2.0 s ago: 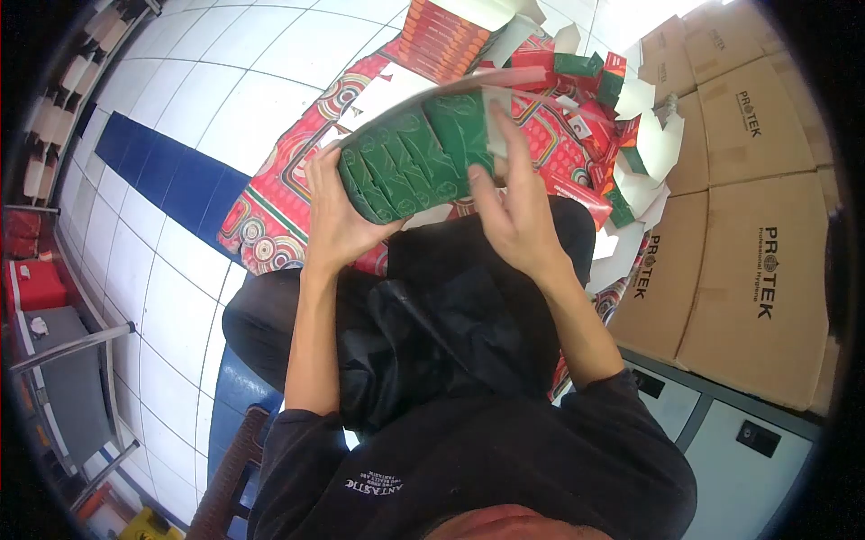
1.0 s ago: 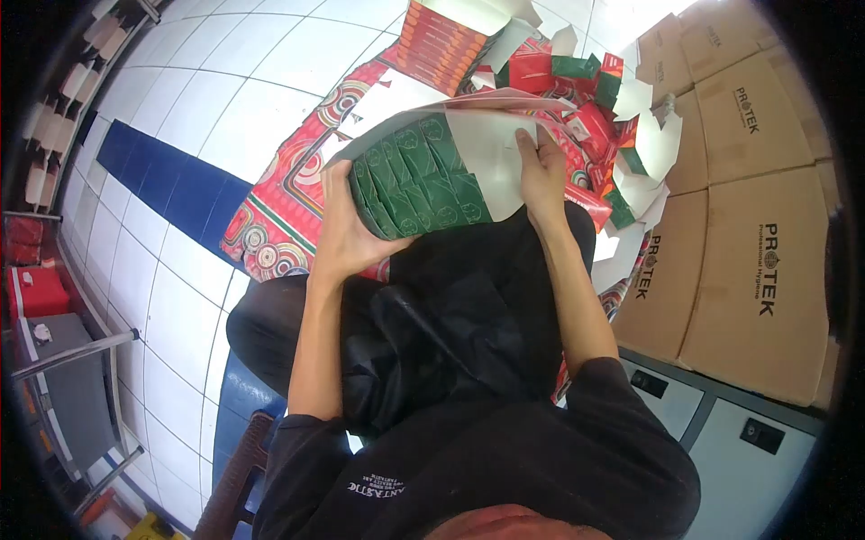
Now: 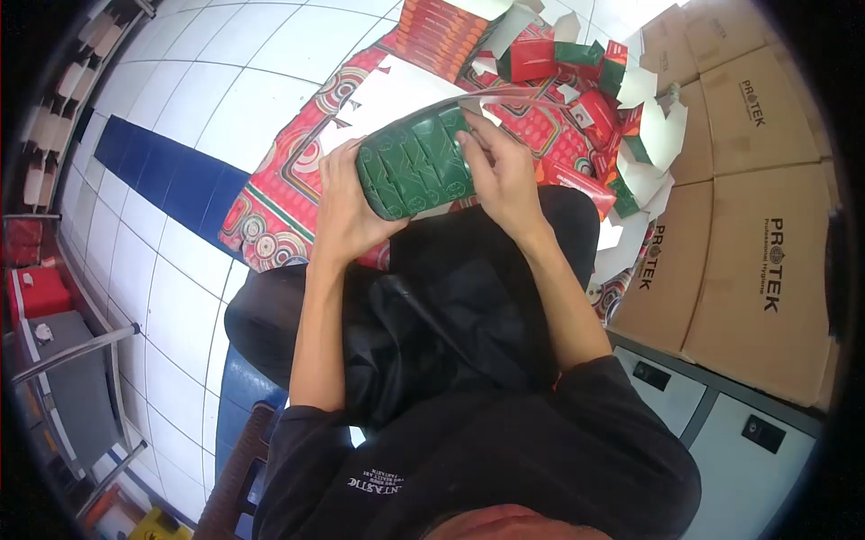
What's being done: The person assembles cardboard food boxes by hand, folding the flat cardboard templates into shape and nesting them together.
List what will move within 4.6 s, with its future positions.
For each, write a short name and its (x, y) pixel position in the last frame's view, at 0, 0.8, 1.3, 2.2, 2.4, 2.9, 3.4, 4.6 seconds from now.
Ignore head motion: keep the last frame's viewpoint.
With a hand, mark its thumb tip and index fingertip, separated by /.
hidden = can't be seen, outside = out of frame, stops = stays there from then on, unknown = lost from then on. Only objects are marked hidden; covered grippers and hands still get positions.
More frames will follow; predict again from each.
stack of nested red-green food boxes: (416, 159) (419, 146) (400, 134) (406, 141) (404, 140) (402, 143) (412, 150) (433, 159)
red-green cardboard food box: (578, 186) (585, 187) (561, 153) (559, 83) (527, 95) (533, 89) (533, 121) (522, 151)
left hand: (402, 210)/(368, 139) (405, 205)/(356, 136) (394, 196)/(335, 132) (398, 198)/(340, 132) (399, 196)/(339, 127) (397, 196)/(336, 126) (401, 202)/(345, 131) (412, 215)/(361, 140)
right hand: (461, 138)/(461, 117) (599, 215)/(609, 178) (564, 129)/(553, 107) (532, 106)/(534, 77) (490, 124)/(499, 97) (490, 123)/(510, 95) (488, 132)/(477, 112) (514, 148)/(517, 130)

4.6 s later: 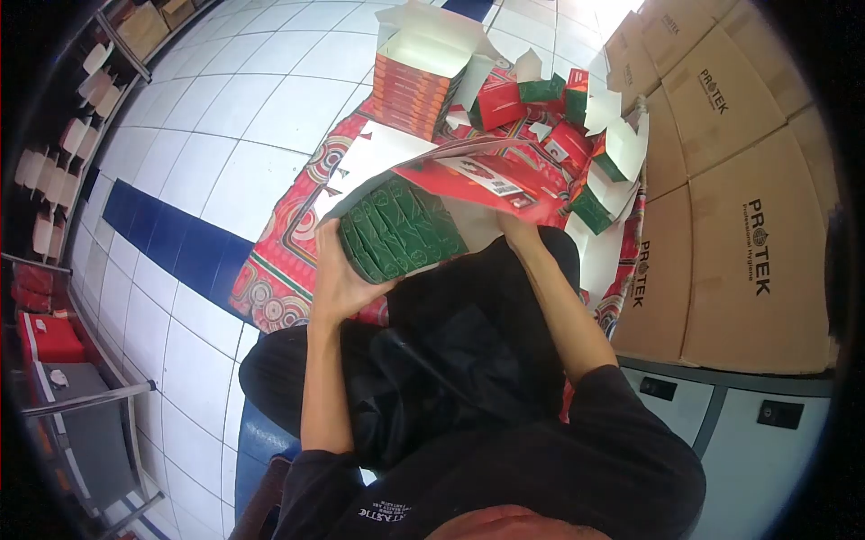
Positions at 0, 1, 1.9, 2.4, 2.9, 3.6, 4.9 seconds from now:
stack of nested red-green food boxes: (412, 220) (417, 220) (380, 207) (387, 204) (369, 195) (360, 196) (358, 191)
left hand: (398, 273)/(345, 211) (401, 280)/(349, 213) (363, 235)/(342, 204) (364, 242)/(359, 234) (348, 223)/(335, 218) stops
right hand: (487, 197)/(489, 179) (485, 172)/(483, 158) (422, 188)/(421, 176) (418, 188)/(415, 178) (427, 235)/(412, 224) (413, 237)/(391, 219) (406, 221)/(392, 198)

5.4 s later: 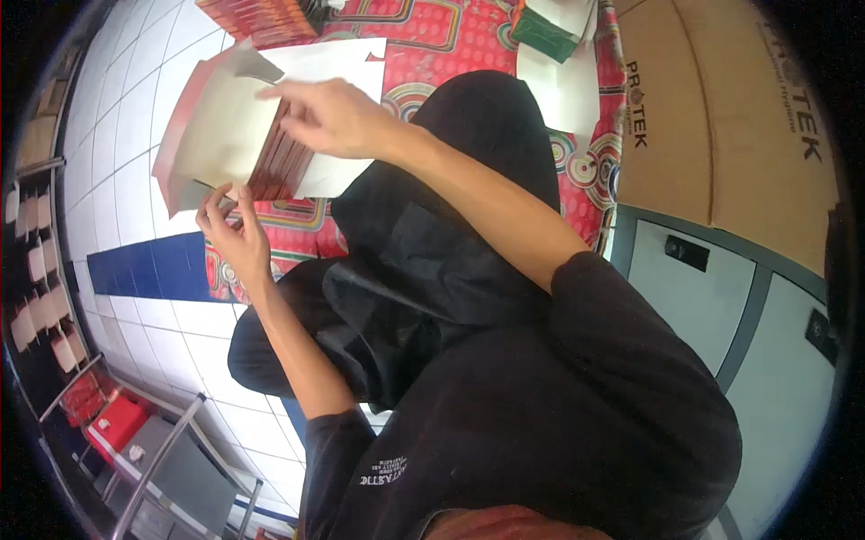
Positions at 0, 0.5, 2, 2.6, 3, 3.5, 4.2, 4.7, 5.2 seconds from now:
stack of nested red-green food boxes: (241, 132) (246, 134) (245, 193) (240, 170) (244, 169) (240, 169) (253, 163) (253, 158) (264, 144)
red-green cardboard food box: (551, 27) (545, 11) (191, 191) (202, 182) (206, 182) (202, 186) (223, 175) hidden hidden
left hand: (241, 188)/(230, 185) (230, 192)/(214, 186) (233, 201)/(199, 192) (228, 200)/(215, 205) (229, 197)/(228, 203) (220, 199)/(220, 203) (235, 188)/(246, 195) (229, 193)/(229, 188) (239, 153)/(222, 141)
right hand: (291, 129)/(264, 106) (514, 11)/(522, 12) (240, 205)/(242, 191) (230, 201)/(240, 188) (228, 198)/(236, 180) (222, 193)/(228, 172) (221, 199)/(237, 177) (235, 151)/(262, 130) (303, 115)/(307, 120)

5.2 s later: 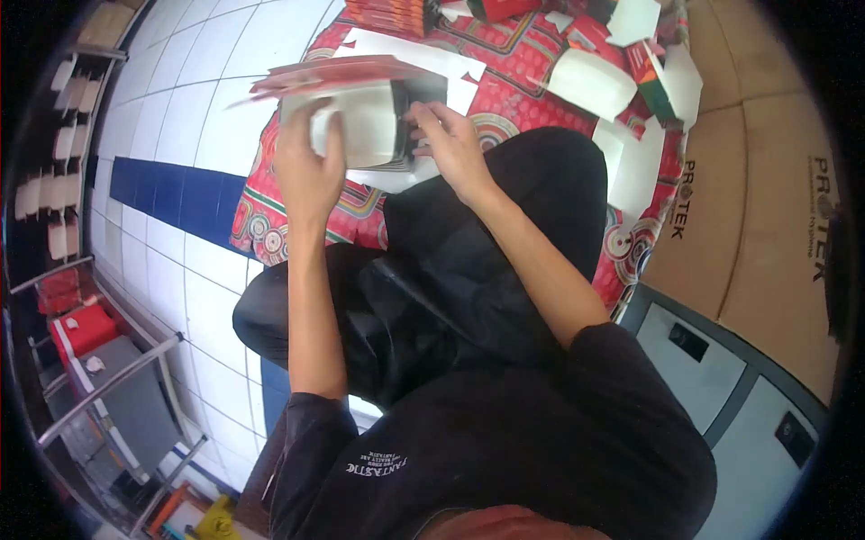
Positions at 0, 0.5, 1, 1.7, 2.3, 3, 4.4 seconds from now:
stack of nested red-green food boxes: (358, 119) (359, 120) (354, 124) (357, 101) (367, 98) (287, 160) (293, 198)
red-green cardboard food box: (591, 81) (591, 81) (591, 81) (591, 81) (556, 65) (505, 109) (355, 111)
left hand: (341, 116)/(325, 98) (398, 105)/(378, 114) (397, 113)/(375, 113) (385, 146)/(396, 109) (451, 129)/(423, 97) (466, 216)/(347, 90) (305, 197)/(307, 191)
right hand: (411, 108)/(407, 114) (400, 113)/(404, 123) (401, 127)/(410, 125) (552, 82)/(556, 67) (645, 93)/(639, 98) (618, 156)/(561, 90) (309, 185)/(308, 177)

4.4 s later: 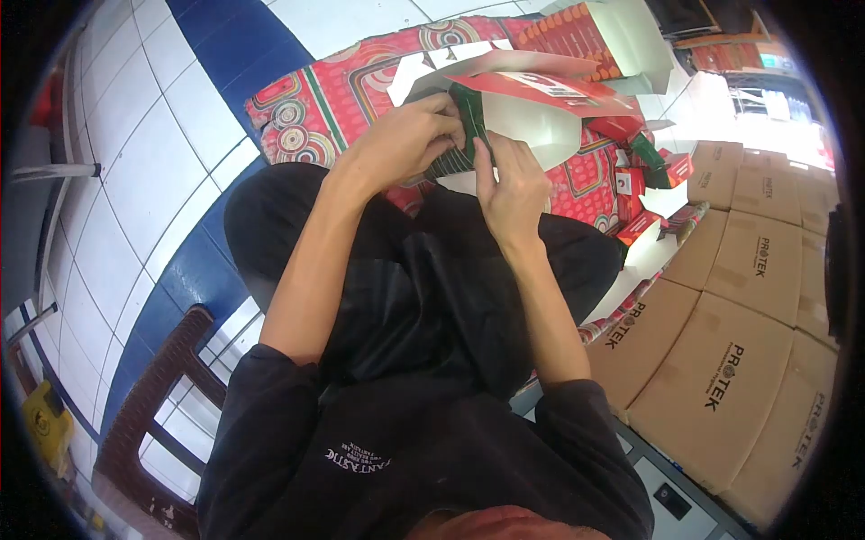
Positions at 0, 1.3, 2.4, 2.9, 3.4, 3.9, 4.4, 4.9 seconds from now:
stack of nested red-green food boxes: (453, 138) (501, 123) (531, 173) (532, 172) (527, 163) (517, 156) (522, 157) (526, 139)
left hand: (449, 144)/(454, 141) (443, 133)/(449, 117) (556, 158)/(526, 140) (548, 156)/(514, 149) (496, 147)/(465, 131) (448, 121)/(421, 112) (458, 126)/(431, 110) (453, 118)/(431, 104)
right hand: (481, 144)/(487, 138) (474, 141)/(485, 142) (546, 167)/(530, 161) (549, 174)/(542, 170) (549, 167)/(537, 163) (559, 169)/(544, 165) (559, 169)/(544, 164) (565, 155)/(563, 137)

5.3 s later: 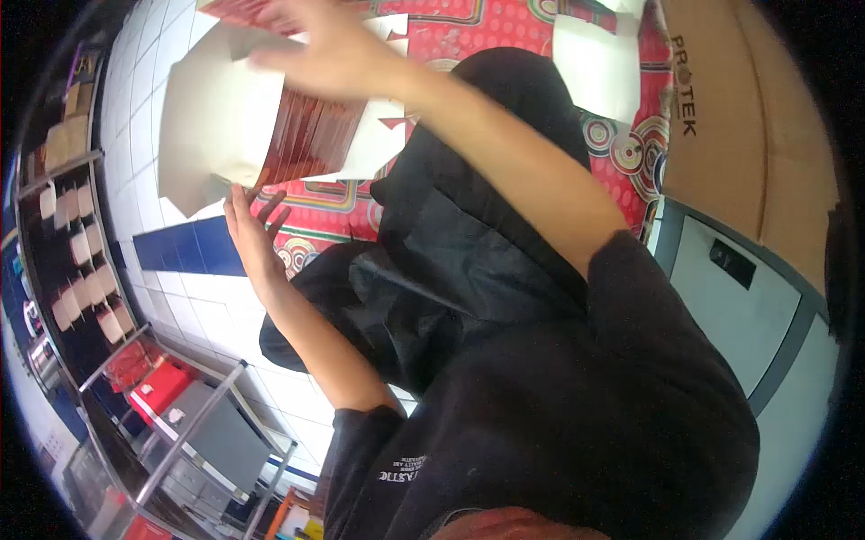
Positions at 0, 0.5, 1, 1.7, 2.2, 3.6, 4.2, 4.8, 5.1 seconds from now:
stack of nested red-green food boxes: (270, 119) (258, 130) (228, 153) (240, 205) (239, 206) (246, 149) (259, 144) (256, 130) (263, 133)
red-green cardboard food box: (596, 67) (619, 60) (144, 123) (174, 242) (175, 242) (189, 190) hidden hidden hidden
left hand: (235, 184)/(246, 183) (228, 192)/(243, 189) (238, 192)/(195, 176) (235, 204)/(238, 193) (236, 206)/(241, 194) (208, 207)/(203, 193) (259, 94)/(257, 113) (269, 88)/(252, 115) (275, 90)/(264, 107)
right hand: (251, 69)/(262, 25) (550, 50)/(558, 48) (292, 86)/(253, 84) (231, 224)/(231, 204) (233, 218)/(237, 203) (263, 64)/(277, 61) (287, 104)/(304, 96) stops

